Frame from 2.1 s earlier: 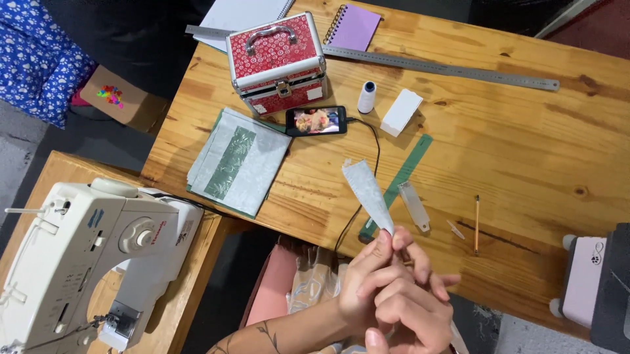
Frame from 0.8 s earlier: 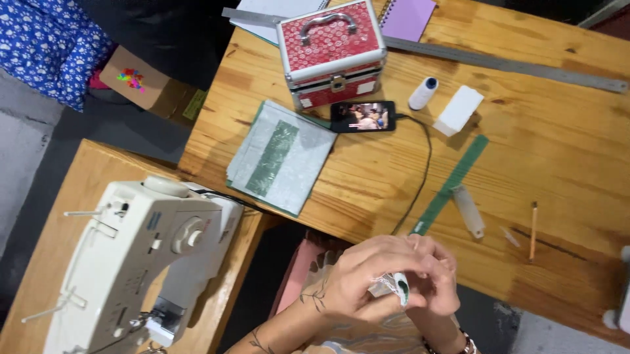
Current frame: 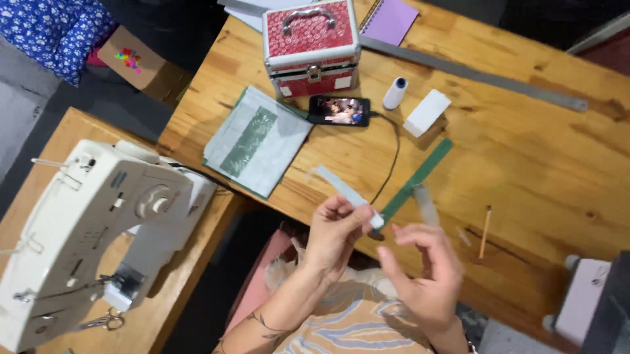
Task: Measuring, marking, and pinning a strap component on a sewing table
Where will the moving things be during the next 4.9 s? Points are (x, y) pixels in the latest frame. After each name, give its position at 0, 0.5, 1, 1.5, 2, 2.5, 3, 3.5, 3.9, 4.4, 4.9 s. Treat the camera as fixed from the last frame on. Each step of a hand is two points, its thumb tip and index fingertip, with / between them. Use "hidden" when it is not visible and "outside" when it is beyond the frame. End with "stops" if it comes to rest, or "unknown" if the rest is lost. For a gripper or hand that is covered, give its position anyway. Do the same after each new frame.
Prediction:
green floral fabric strap with pale reverse side: (348, 194) (373, 209) (367, 228) (398, 224) (384, 231) (390, 229) (388, 241) (396, 222) (372, 217) (373, 252) (377, 244)
left hand: (368, 208)/(356, 208) (383, 218)/(393, 215) (392, 236)/(381, 243) (405, 232)/(396, 219) (405, 235)/(394, 229) (402, 236)/(386, 201) (381, 229)/(387, 238) (408, 244)/(402, 231) (391, 232)/(391, 221) (414, 264)/(412, 241) (402, 255)/(402, 256)
right hand: (384, 248)/(397, 243) (403, 234)/(404, 224) (396, 254)/(403, 244) (419, 256)/(426, 254) (412, 258)/(416, 257) (408, 257)/(413, 251) (407, 267)/(415, 266) (414, 258)/(420, 252) (461, 276)/(471, 284) (448, 274)/(457, 277) (412, 280)/(424, 266)

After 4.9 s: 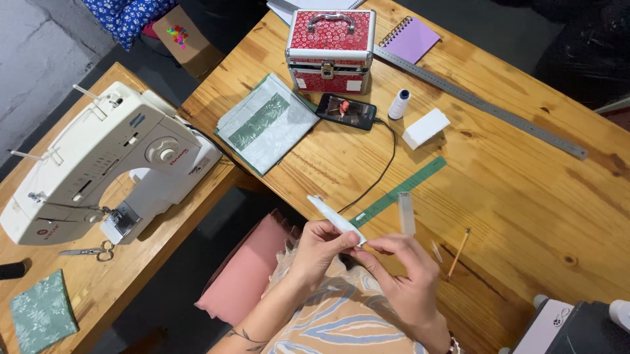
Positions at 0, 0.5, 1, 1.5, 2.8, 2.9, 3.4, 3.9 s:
green floral fabric strap with pale reverse side: (337, 219) (350, 214) (341, 245) (349, 279) (379, 253) (377, 257) (376, 255) (358, 272)
left hand: (358, 236)/(359, 239) (366, 239)/(362, 218) (366, 255)/(372, 249) (362, 254)/(373, 246) (380, 253)/(383, 245) (379, 252)/(383, 246) stops
right hand: (358, 255)/(369, 243) (367, 258)/(367, 250) (370, 260)/(378, 256) (372, 256)/(371, 253) (370, 258)/(385, 251) (374, 257)/(383, 251) (373, 258)/(384, 248) (378, 254)/(380, 249)

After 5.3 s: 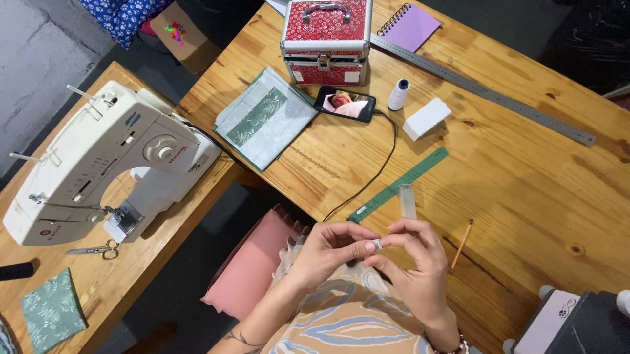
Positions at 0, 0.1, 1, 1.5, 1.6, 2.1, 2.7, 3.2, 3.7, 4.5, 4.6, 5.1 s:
green floral fabric strap with pale reverse side: (377, 245) (378, 245) (368, 251) (356, 270) (356, 266) (377, 249) (357, 273) (382, 253) (368, 280) (374, 276) (374, 276) (389, 254)
left hand: (374, 246)/(379, 239) (373, 248)/(378, 239) (367, 252)/(370, 242) (366, 250)/(376, 245) (366, 249)/(375, 242) (372, 251)/(375, 243) (375, 253)/(380, 247) (378, 259)/(383, 248) (383, 258)/(394, 252) (391, 259)/(393, 249) stops
right hand: (367, 257)/(381, 244) (367, 255)/(383, 245) (361, 256)/(372, 249) (375, 253)/(373, 249) (376, 251)/(375, 247) (366, 259)/(383, 248) (377, 254)/(379, 250) (376, 260)/(390, 254) (392, 259)/(391, 253) (391, 260)/(394, 257) (390, 262)/(393, 257) (374, 268)/(391, 255)

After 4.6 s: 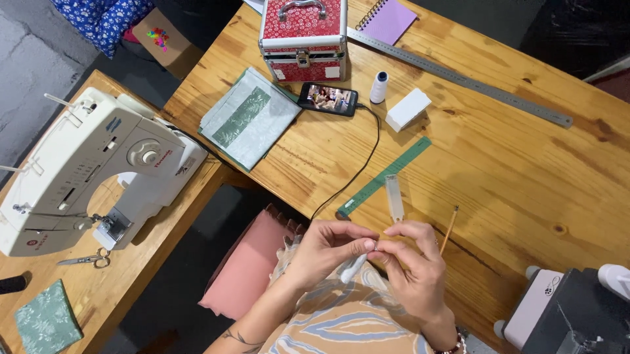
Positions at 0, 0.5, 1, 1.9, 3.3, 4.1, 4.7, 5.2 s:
green floral fabric strap with pale reverse side: (357, 264) (372, 241) (358, 262) (354, 251) (372, 208) (398, 211) (410, 222) (419, 219)
left hand: (373, 246)/(377, 238) (372, 245)/(373, 239) (369, 240)/(378, 243) (371, 229)/(376, 221) (366, 210)/(368, 201) (392, 216)/(400, 206) (411, 225)/(413, 218) (423, 223)/(427, 212)
right hand: (372, 249)/(375, 244) (358, 257)/(375, 243) (374, 246)/(376, 241) (373, 230)/(377, 225) (371, 212)/(376, 207) (401, 214)/(406, 211) (418, 223)/(420, 220) (427, 223)/(428, 221)

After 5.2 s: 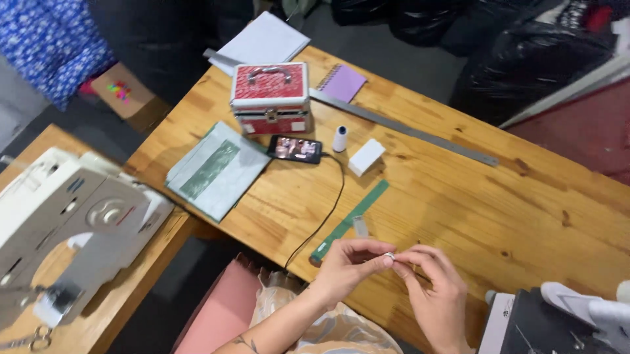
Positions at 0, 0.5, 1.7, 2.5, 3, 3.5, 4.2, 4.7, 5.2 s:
green floral fabric strap with pale reverse side: (389, 258) (430, 285) (354, 275) (369, 253) (376, 252) (370, 256) (315, 244) (323, 275) (321, 263)
left hand: (393, 262)/(395, 250) (429, 283)/(435, 279) (369, 252)/(377, 263) (338, 260)/(340, 250) (352, 265)/(349, 261) (343, 270)/(348, 265) (298, 278)/(299, 274) (291, 292)/(292, 283) (284, 279)/(283, 272)
right hand: (396, 261)/(397, 259) (424, 288)/(434, 287) (373, 255)/(375, 254) (395, 247)/(396, 238) (359, 255)/(365, 251) (381, 245)/(386, 229) (444, 238)/(445, 218) (358, 263)/(358, 255) (374, 247)/(378, 240)

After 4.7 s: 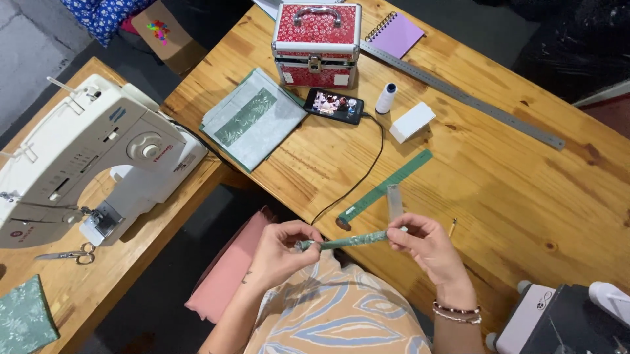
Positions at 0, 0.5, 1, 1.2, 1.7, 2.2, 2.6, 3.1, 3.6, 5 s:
green floral fabric strap with pale reverse side: (352, 240) (352, 228) (336, 215) (314, 210) (275, 216) (316, 197) (333, 194) (350, 208) (373, 224) (351, 224)
left hand: (319, 252)/(321, 243) (314, 238)/(313, 231) (313, 216)/(309, 200) (360, 231)/(355, 212) (322, 203)/(327, 204) (362, 209)/(360, 211) (348, 205)/(353, 195) (366, 227)/(348, 227) (371, 233)/(373, 231) (348, 211)/(349, 207)
right hand: (390, 233)/(390, 225) (409, 220)/(414, 213) (393, 226)/(392, 217) (365, 242)/(373, 230) (385, 247)/(381, 245) (366, 240)/(374, 217) (375, 236)/(370, 243) (381, 222)/(376, 215) (370, 225)/(373, 217) (351, 220)/(353, 207)

